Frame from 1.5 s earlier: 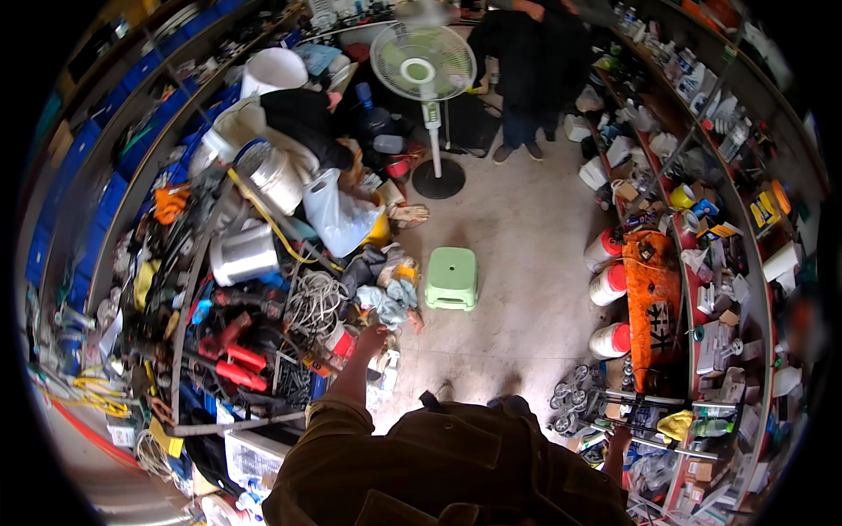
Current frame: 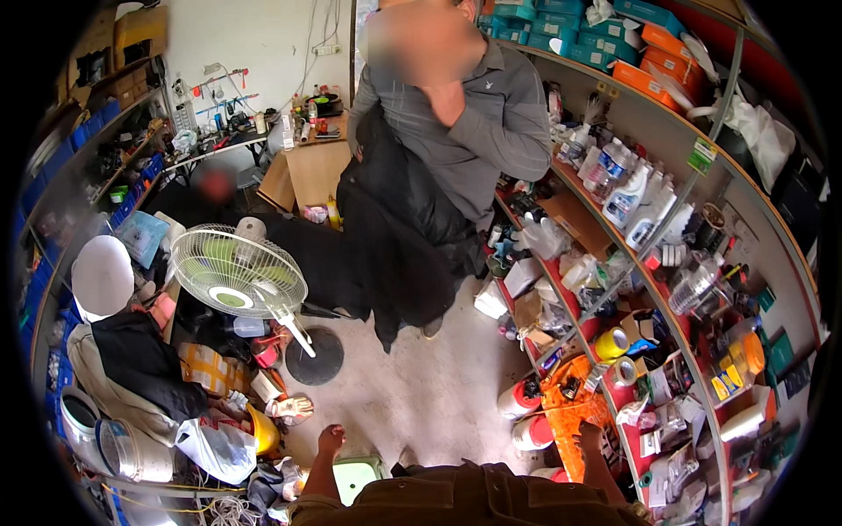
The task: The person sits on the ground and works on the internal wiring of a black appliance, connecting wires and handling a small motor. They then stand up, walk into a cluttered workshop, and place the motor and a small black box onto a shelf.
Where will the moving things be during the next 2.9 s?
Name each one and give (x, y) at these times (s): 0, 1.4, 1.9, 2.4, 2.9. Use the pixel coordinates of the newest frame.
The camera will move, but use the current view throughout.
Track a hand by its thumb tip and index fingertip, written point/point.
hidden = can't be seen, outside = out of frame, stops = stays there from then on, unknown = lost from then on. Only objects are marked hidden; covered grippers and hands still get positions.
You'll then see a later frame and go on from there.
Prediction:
small motor: (580, 429) (607, 349) (616, 343) (617, 343) (601, 318)
left hand: (341, 430)/(342, 427) (532, 371)/(528, 364) (551, 347)/(548, 340) (531, 330)/(527, 328) (499, 296)/(494, 298)
right hand: (581, 427)/(580, 426) (607, 353)/(604, 346) (618, 343)/(614, 338) (622, 343)/(620, 336) (605, 318)/(603, 312)

